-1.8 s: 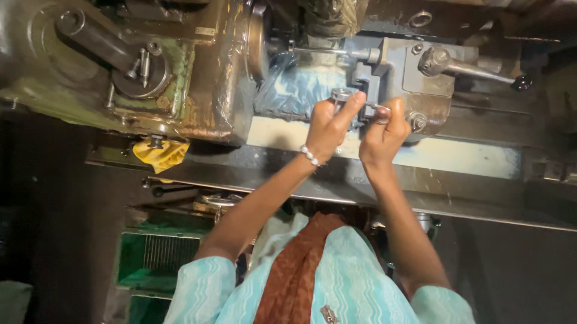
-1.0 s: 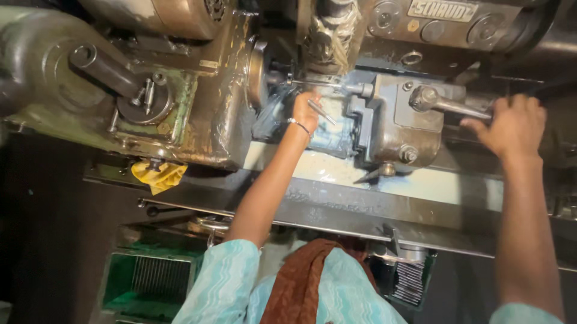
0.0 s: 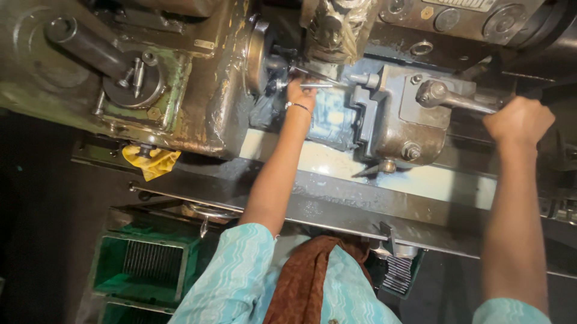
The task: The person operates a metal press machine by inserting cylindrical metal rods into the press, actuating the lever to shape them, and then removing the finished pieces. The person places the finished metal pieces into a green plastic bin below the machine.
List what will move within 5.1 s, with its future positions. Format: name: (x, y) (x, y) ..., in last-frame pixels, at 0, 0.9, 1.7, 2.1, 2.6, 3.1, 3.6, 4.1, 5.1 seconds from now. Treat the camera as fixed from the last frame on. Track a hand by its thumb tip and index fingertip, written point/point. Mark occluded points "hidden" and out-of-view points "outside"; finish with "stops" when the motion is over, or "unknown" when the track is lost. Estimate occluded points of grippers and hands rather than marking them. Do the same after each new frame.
cylindrical steel rod: (312, 86) (298, 102) (253, 233) (188, 312) outside outside outside outside hidden
steel lever with black ball knob: (469, 103) (451, 114) (451, 114) (451, 114) (451, 114) (451, 114) hidden hidden hidden
steel snap gauge: (389, 238) (389, 238) (303, 228) (279, 257) (266, 270) (240, 286) (234, 299) (235, 286) (416, 196)
round steel clamp collar: (280, 86) (269, 104) (252, 203) (177, 281) (133, 309) outside outside outside hidden
large metal handwheel with black handle: hidden hidden (374, 242) (374, 242) (374, 242) (374, 242) (374, 242) (374, 242) (370, 225)
left hand: (301, 70)/(298, 67) (291, 74)/(298, 72) (266, 181)/(288, 188) (229, 244)/(248, 237) (204, 257)/(221, 256) (166, 286)/(192, 285) (181, 311)/(201, 299) (201, 281)/(218, 275) (178, 289)/(181, 290)
right hand: (494, 119)/(511, 118) (496, 157)/(516, 151) (296, 251)/(296, 237) (252, 275)/(258, 267) (261, 291)/(245, 285) (230, 297)/(218, 303) (197, 310)/(212, 296) (218, 293)/(225, 280) (378, 202)/(383, 197)

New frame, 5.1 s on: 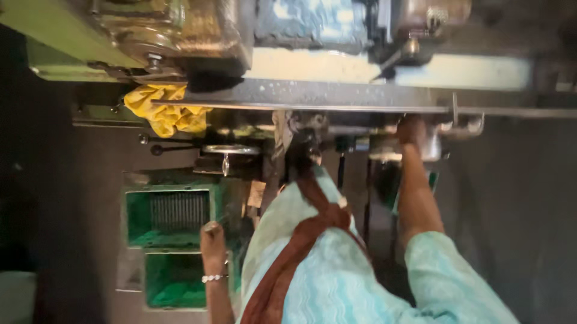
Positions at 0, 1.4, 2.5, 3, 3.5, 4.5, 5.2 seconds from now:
cylindrical steel rod: hidden hidden hidden hidden (199, 260) (256, 238) (260, 214)
round steel clamp collar: hidden (230, 221) (289, 192) (299, 197) (290, 201) (265, 213) (261, 210)
large metal handwheel with black handle: (401, 148) (392, 184) stops
left hand: (216, 221)/(218, 224) (232, 214)/(227, 219) (197, 223)/(196, 216) (206, 260)/(200, 255) (196, 261)/(202, 262) (256, 202)/(263, 231) (256, 216)/(267, 208)
right hand: (413, 120)/(418, 116) (251, 206)/(258, 212) (298, 190)/(302, 187) (304, 195)/(308, 192) (280, 206)/(280, 201) (281, 222)/(276, 220) (292, 214)/(291, 209)

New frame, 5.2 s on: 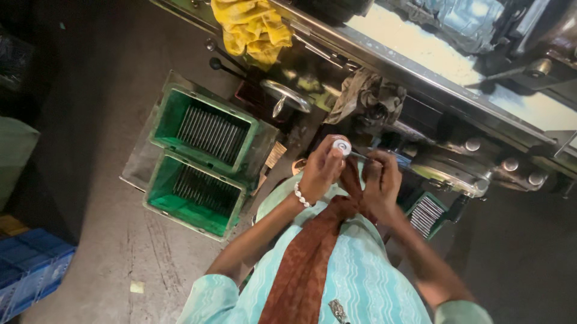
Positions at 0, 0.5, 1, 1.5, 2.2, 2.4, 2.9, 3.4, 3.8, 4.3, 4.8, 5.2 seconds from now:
cylindrical steel rod: (340, 149) (326, 168) (338, 159) (348, 143) (349, 132) (368, 130) (403, 109) (371, 124) (372, 123) (462, 80) (471, 42) (495, 48)
small steel wrench key: (363, 157) (367, 151) (371, 144) (374, 155) (398, 147) (412, 157) (436, 138) (402, 144) (394, 148) (485, 115) (502, 69) (534, 77)
round steel clamp collar: (341, 148) (344, 140) (348, 132) (351, 137) (352, 128) (370, 126) (405, 106) (372, 122) (373, 121) (463, 78) (472, 39) (498, 45)
left hand: (339, 150)/(347, 148) (357, 205)/(363, 181) (338, 123)/(350, 142) (369, 143)/(359, 147) (377, 141)/(368, 149) (394, 143)/(375, 149) (419, 120)/(410, 125) (384, 132)/(365, 146) (385, 133)/(374, 138) (480, 85)/(458, 100) (493, 43)/(465, 73) (522, 51)/(498, 75)
right hand: (371, 162)/(371, 158) (361, 186)/(354, 196) (377, 151)/(379, 142) (375, 163)/(383, 160) (398, 149)/(422, 150) (405, 152)/(425, 163) (438, 138)/(433, 147) (406, 153)/(406, 149) (394, 158)/(400, 159) (489, 115)/(482, 117) (514, 71)/(509, 77) (548, 68)/(531, 79)

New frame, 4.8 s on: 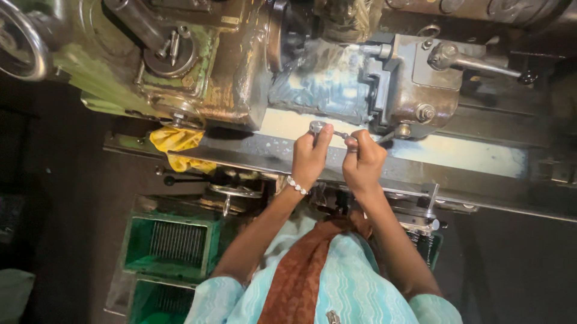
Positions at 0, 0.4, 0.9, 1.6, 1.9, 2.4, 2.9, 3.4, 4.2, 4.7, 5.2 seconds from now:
cylindrical steel rod: (335, 47) (335, 47) (335, 47) (335, 47) (335, 47) (335, 47) (335, 47) (353, 71) (344, 51) (345, 51) (322, 70)
cylindrical steel rod: (316, 130) (337, 127) (350, 120) (333, 86) (336, 91) (338, 86) (358, 68) (353, 74) (354, 42) (364, 44) (348, 48)
steel lever with black ball knob: (487, 67) (487, 67) (498, 63) (498, 70) (501, 67) (502, 69) (499, 73) (500, 70) (493, 71) (500, 72) (498, 70)
small steel wrench key: (348, 140) (370, 139) hidden hidden hidden hidden hidden hidden hidden hidden hidden
round steel clamp collar: (316, 128) (338, 125) (343, 90) (329, 61) (331, 70) (333, 62) (333, 59) (332, 57) (323, 36) (327, 37) (320, 45)
left hand: (329, 128)/(326, 149) (351, 126)/(350, 142) (349, 98)/(350, 98) (340, 64)/(334, 66) (343, 71)/(336, 74) (343, 65)/(339, 67) (346, 51)/(347, 52) (344, 54)/(342, 51) (328, 41)/(333, 39) (335, 45)/(337, 39) (310, 49)/(318, 51)
right hand: (356, 138)/(356, 143) (373, 132)/(371, 140) (511, 62)/(521, 76) (525, 86)/(540, 84) (528, 82)/(541, 82) (530, 82)/(540, 81) (526, 83)/(543, 81) (524, 86)/(542, 85) (519, 91)/(534, 92) (526, 90)/(532, 88) (555, 250)/(540, 243)

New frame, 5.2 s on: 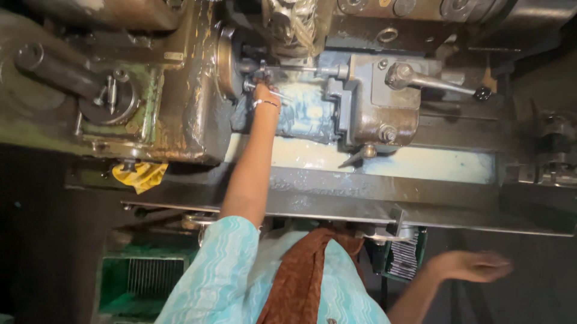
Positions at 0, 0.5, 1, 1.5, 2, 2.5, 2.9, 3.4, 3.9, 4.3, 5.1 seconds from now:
cylindrical steel rod: (270, 92) (222, 175) (179, 281) outside outside outside outside (170, 302) (180, 290) (176, 293) (170, 297)
steel snap gauge: (398, 219) (398, 219) (394, 218) (259, 271) (244, 268) (250, 271) (377, 201) (377, 189) stops
large metal handwheel with black handle: hidden hidden (356, 241) (356, 241) (356, 241) (356, 241) (356, 241) (365, 214) (361, 213) (363, 212) (363, 217)
left hand: (255, 72)/(263, 73) (218, 130)/(239, 133) (199, 215)/(212, 220) (191, 241)/(208, 242) (195, 272)/(197, 257) (196, 281)/(196, 271) (165, 267)/(169, 252) (170, 281)/(170, 271) (177, 275)/(177, 265) stops
right hand: (506, 260)/(494, 252) (356, 205)/(362, 206) (388, 211)/(400, 216) (261, 282)/(252, 275) (234, 273)/(232, 271) (242, 279)/(239, 277) (368, 201)/(373, 199) (381, 206)/(387, 212) (371, 219)/(366, 212) (380, 203)/(394, 207) (381, 216)/(389, 221)

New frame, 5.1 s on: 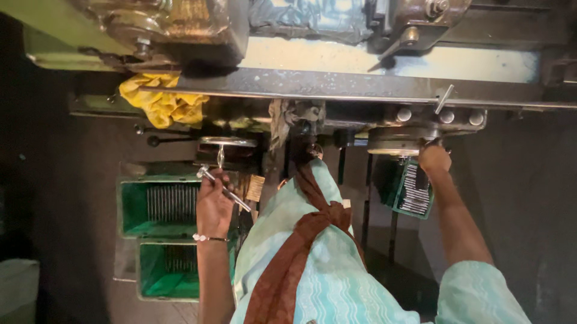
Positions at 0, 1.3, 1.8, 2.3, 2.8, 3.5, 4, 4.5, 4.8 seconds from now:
cylindrical steel rod: (225, 189) (234, 182) (258, 172) (260, 174) (240, 166) (209, 178) (214, 166) (220, 181) (231, 188)
steel snap gauge: (444, 99) (335, 150) (277, 192) (276, 189) (263, 195) (324, 170) (476, 62) (441, 98) (441, 98)
small steel wrench key: hidden hidden hidden hidden hidden hidden hidden (310, 159) (262, 171)
large metal handwheel with black handle: (402, 142) (370, 160) stops
left hand: (219, 180)/(219, 171) (213, 162)/(233, 158) (247, 166)/(268, 158) (250, 176)/(261, 156) (227, 166)/(245, 148) (196, 169)/(207, 159) (222, 169)/(222, 164) (234, 171)/(231, 182) (244, 175)/(239, 190)
right hand: (420, 143)/(426, 149) (337, 155)/(324, 151) (257, 198)/(270, 183) (269, 183)/(264, 170) (266, 191)/(269, 170) (332, 171)/(325, 161) (483, 78)/(488, 71) (324, 156)/(323, 151) (266, 170)/(261, 177)

